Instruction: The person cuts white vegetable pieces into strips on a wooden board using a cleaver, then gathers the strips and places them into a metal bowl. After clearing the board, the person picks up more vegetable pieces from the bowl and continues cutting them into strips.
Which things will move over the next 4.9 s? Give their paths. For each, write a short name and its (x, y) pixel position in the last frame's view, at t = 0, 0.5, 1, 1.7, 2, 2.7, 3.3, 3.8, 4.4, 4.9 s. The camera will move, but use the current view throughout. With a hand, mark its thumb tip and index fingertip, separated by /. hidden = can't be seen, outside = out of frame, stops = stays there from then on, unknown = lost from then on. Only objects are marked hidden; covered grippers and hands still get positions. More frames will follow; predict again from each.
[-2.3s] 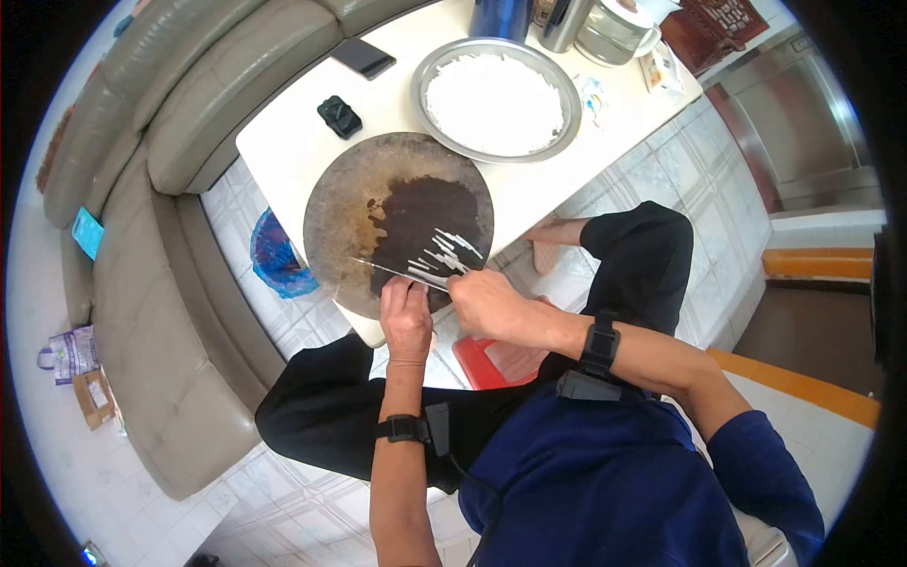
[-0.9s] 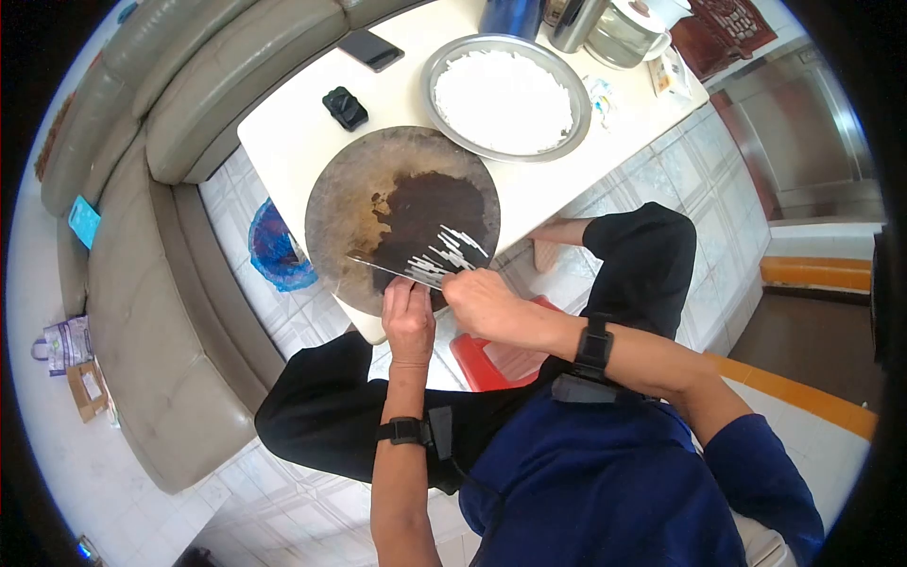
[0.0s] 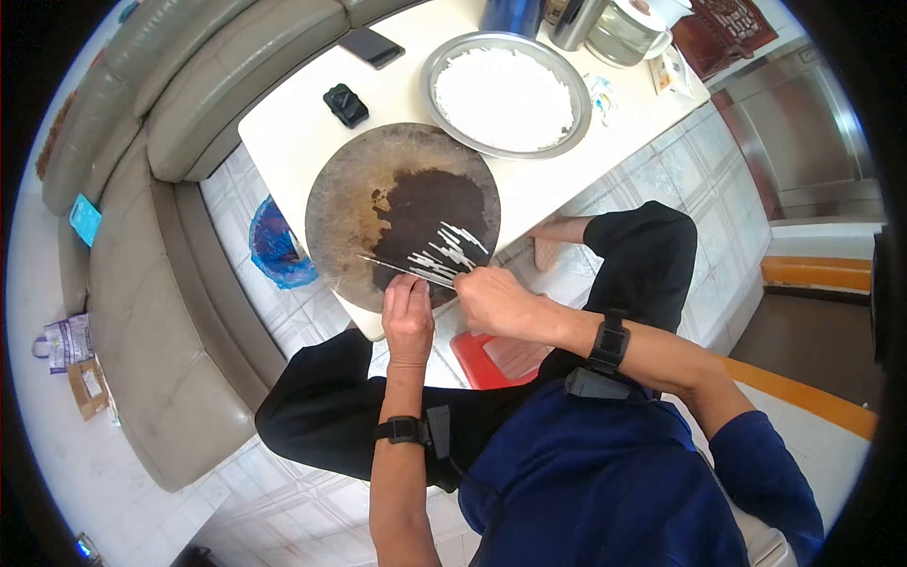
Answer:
steel cleaver with black handle: (427, 278) (426, 272) (413, 268) (414, 265) (447, 227) (477, 211) (493, 268) (471, 271) (569, 124) (589, 116)
bunch of white vegetable strips: (445, 254) (445, 254) (445, 254) (445, 254) (445, 254) (449, 252) (451, 254) (445, 250) (582, 64) hidden
left hand: (424, 290)/(424, 281) (423, 288)/(423, 282) (423, 290)/(424, 282) (424, 288)/(423, 280) (371, 267)/(370, 261) (401, 244)/(408, 232) (411, 261)/(400, 253) (416, 250)/(396, 241) (526, 90)/(508, 75) (566, 96)/(571, 83)
right hand: (474, 306)/(473, 299) (472, 302)/(471, 295) (458, 296)/(458, 289) (455, 295)/(458, 291) (466, 258)/(477, 268) (490, 245)/(496, 256) (513, 297)/(523, 308) (486, 300)/(497, 312) (575, 158)/(577, 174) (588, 142)/(587, 153)

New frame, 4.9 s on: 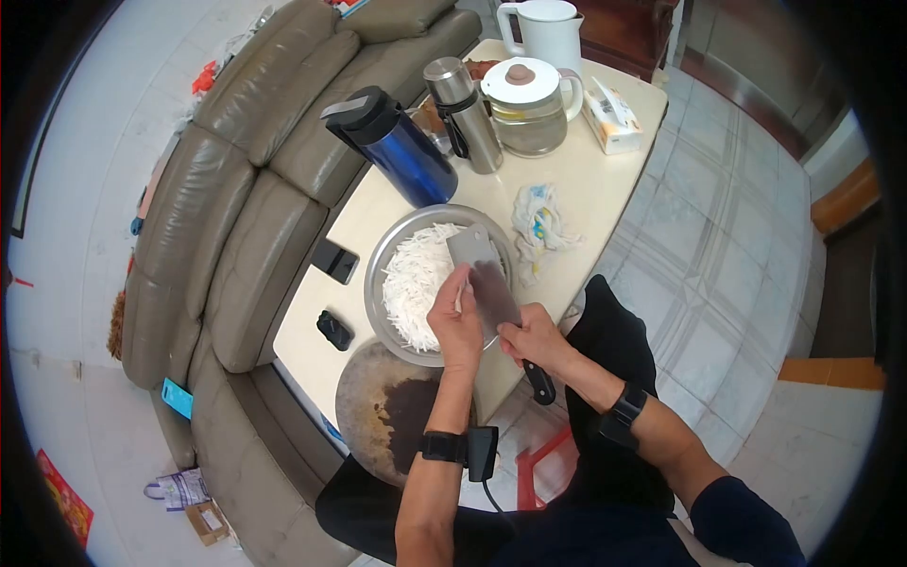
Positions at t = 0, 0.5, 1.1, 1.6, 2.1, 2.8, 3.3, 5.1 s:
steel cleaver with black handle: (495, 298) (510, 281) (522, 276) (527, 277) (529, 276) (529, 278) (514, 288) (420, 404)
left hand: (465, 289)/(465, 270) (440, 317)/(425, 300) (428, 261)/(429, 248) (416, 333)/(411, 318) (472, 311)/(477, 289) (411, 278)/(413, 273) (421, 301)/(420, 292) (268, 507)/(268, 490)
right hand: (501, 329)/(503, 342) (514, 312)/(516, 326) (524, 304)/(527, 315) (532, 302)/(535, 313) (535, 299)/(539, 314) (535, 302)/(538, 314) (519, 315)/(522, 327) unknown

